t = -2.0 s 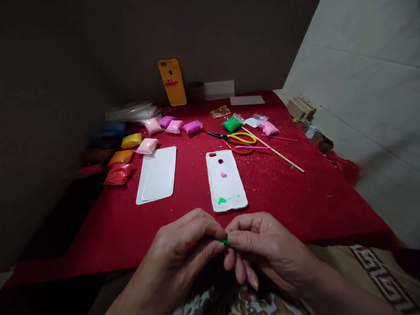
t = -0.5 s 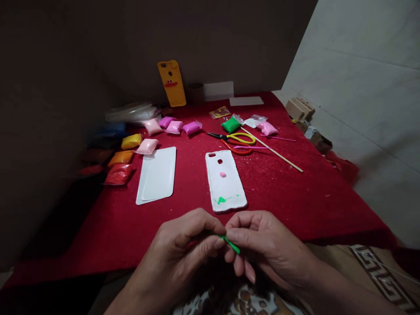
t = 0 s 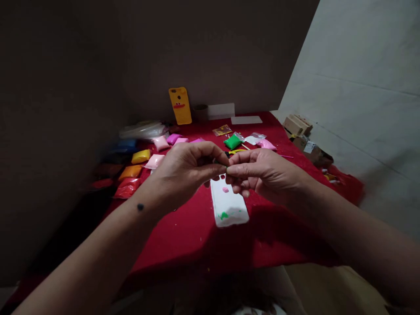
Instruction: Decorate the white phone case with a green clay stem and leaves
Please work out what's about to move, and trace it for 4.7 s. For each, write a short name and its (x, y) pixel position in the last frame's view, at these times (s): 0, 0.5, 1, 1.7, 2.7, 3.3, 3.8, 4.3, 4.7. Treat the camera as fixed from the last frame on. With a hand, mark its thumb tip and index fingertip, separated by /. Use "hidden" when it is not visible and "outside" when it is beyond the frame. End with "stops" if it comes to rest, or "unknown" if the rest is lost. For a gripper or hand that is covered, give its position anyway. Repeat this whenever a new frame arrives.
thin green clay strip: (229, 210) (226, 174) (227, 177) (228, 177) (227, 176) (225, 176) (224, 173) (224, 171) (224, 175)
left hand: (228, 171)/(230, 168) (222, 168)/(222, 168) (222, 170)/(221, 171) (225, 171)/(227, 170) (227, 174)/(227, 172) (226, 174)/(226, 176) stops
right hand: (226, 172)/(228, 172) (225, 171)/(225, 175) (225, 173)/(224, 176) (225, 174)/(228, 180) (225, 175)/(225, 181) stops

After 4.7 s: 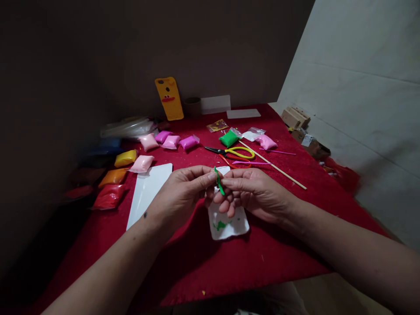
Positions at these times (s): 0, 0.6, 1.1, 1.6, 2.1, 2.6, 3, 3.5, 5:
thin green clay strip: (219, 182) (218, 180) (216, 181) (220, 189) (224, 189) (222, 193) (224, 188) stops
left hand: (220, 175)/(221, 183) (219, 176)/(219, 178) (219, 176)/(217, 180) (224, 183)/(221, 193) (231, 187)/(227, 198) (229, 187)/(229, 203) (229, 184)/(227, 202) (225, 179)/(234, 191) (229, 183)/(235, 198)
right hand: (221, 183)/(219, 191) (220, 182)/(220, 185) (222, 179)/(222, 180) (223, 180)/(216, 177) (224, 176)/(224, 178) (223, 178)/(224, 181) (226, 173)/(221, 181) (224, 176)/(219, 179) (225, 172)/(222, 179)

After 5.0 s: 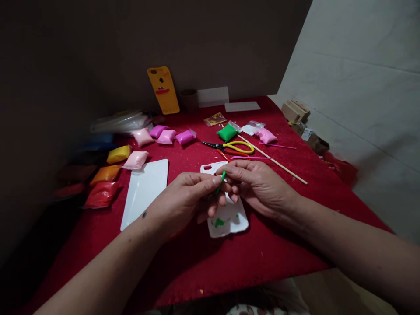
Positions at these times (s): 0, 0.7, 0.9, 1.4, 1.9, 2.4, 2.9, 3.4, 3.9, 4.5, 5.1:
thin green clay strip: (221, 181) (220, 183) (220, 183) (221, 177) (219, 180) (220, 180) (214, 194) (210, 203) (218, 199) (220, 198) (223, 198)
left hand: (227, 179)/(234, 195) (226, 180)/(234, 193) (225, 179)/(234, 192) (228, 179)/(231, 191) (224, 174)/(233, 186) (227, 177)/(231, 188) (221, 182)/(224, 198) (215, 196)/(212, 221) (220, 204)/(219, 210) stops
right hand: (222, 168)/(220, 175) (221, 171)/(220, 177) (220, 171)/(222, 177) (223, 167)/(224, 177) (223, 167)/(224, 174) (229, 163)/(221, 170) (226, 187)/(218, 187) (238, 186)/(233, 190) (243, 186)/(236, 190) stops

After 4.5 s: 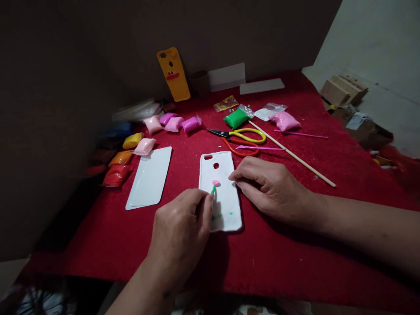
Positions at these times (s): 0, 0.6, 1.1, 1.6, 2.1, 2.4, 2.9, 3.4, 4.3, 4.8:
thin green clay strip: (213, 192) (216, 192) (216, 195) (215, 199) (216, 199) (216, 199) (215, 201) (214, 201) (213, 203) (211, 204)
left hand: (209, 197)/(210, 203) (212, 197)/(213, 202) (211, 196)/(213, 201) (208, 201)/(208, 205) (210, 213)/(207, 216) (208, 209)/(207, 218) (212, 216)/(206, 222) (210, 211)/(208, 218) (207, 210)/(205, 218) (205, 212)/(203, 207)
right hand: (240, 181)/(230, 184) (240, 180)/(231, 184) (239, 180)/(231, 184) (241, 179)/(230, 183) (232, 194)/(220, 196) (230, 200)/(225, 208) (231, 201)/(222, 206) (231, 203)/(217, 203) (223, 206)/(216, 203) (225, 205)/(213, 203)

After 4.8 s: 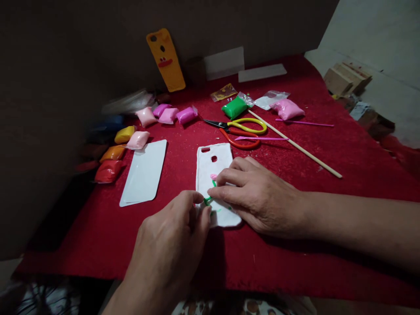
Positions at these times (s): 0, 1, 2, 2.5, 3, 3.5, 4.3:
left hand: (203, 207)/(201, 202) (204, 216)/(209, 220) (202, 222)/(208, 206) (195, 225)/(202, 205) (208, 230)/(214, 214) (208, 225)/(204, 198) (200, 223)/(201, 199)
right hand: (224, 200)/(211, 198) (228, 202)/(218, 202) (227, 203)/(219, 204) (225, 207)/(211, 202) (225, 210)/(208, 204) (228, 201)/(212, 194) (229, 206)/(208, 199)

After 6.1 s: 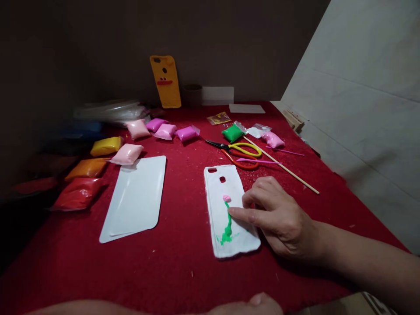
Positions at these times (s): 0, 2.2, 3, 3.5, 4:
thin green clay strip: (229, 220) (229, 220) (232, 212) (231, 212) hidden
right hand: (252, 215)/(233, 216) (243, 225)/(235, 231) (251, 218)/(245, 225) (250, 225)/(240, 230) (249, 230)/(249, 237)

